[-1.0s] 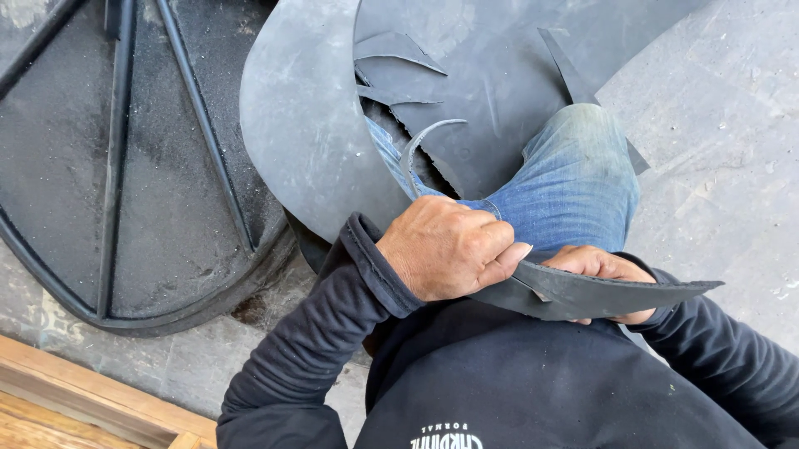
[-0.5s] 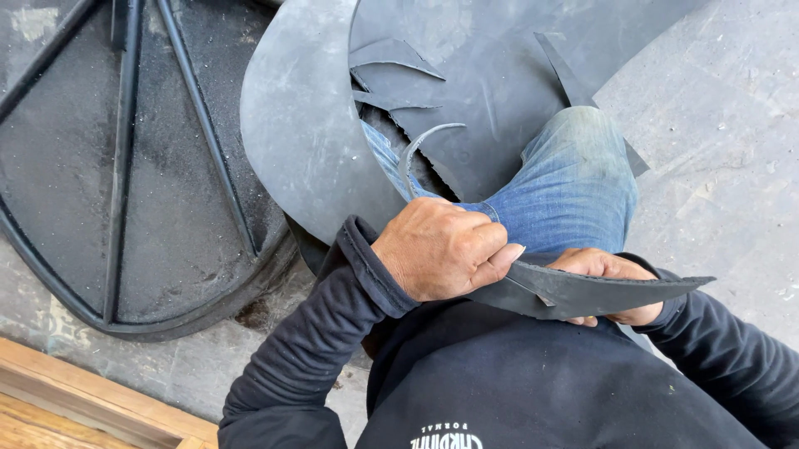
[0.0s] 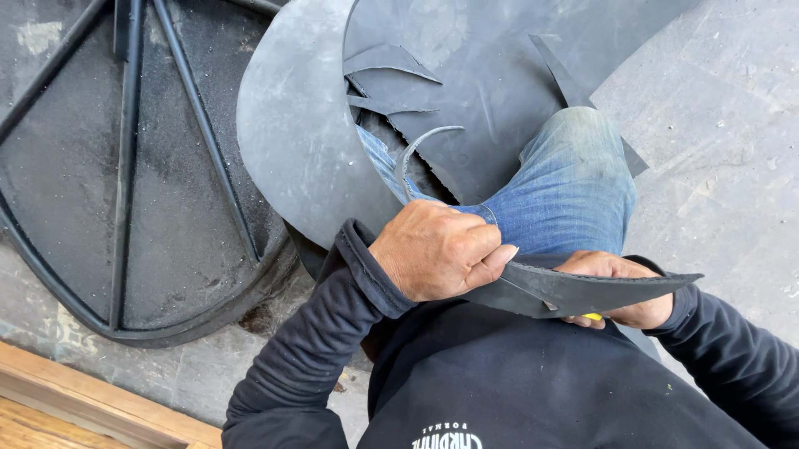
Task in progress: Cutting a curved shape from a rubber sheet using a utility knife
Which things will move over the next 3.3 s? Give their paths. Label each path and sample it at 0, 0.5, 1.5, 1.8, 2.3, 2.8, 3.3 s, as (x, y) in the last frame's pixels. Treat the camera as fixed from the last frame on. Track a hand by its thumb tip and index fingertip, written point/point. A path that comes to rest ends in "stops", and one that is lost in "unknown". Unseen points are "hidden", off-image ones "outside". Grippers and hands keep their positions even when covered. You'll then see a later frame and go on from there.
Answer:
crescent-shaped rubber piece: (317, 165) (287, 165) (361, 165) (338, 176) hidden hidden hidden
utility knife: (592, 318) (675, 327) outside outside outside hidden hidden
left hand: (507, 244)/(468, 254) (475, 226)/(441, 239) (346, 169)/(276, 159) (296, 181)/(290, 157) unknown
right hand: (573, 302)/(575, 317) (669, 306)/(673, 344) (742, 133)/(732, 133) outside unknown

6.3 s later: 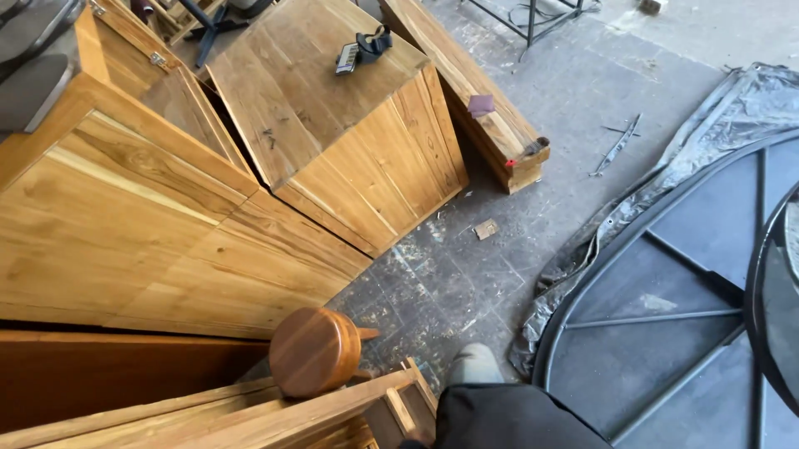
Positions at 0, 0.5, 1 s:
crescent-shaped rubber piece: hidden (782, 407) (627, 388)
utility knife: hidden (716, 393) (598, 369)
left hand: (430, 425)/(423, 424) (380, 350)/(373, 336) (394, 207)/(396, 207)

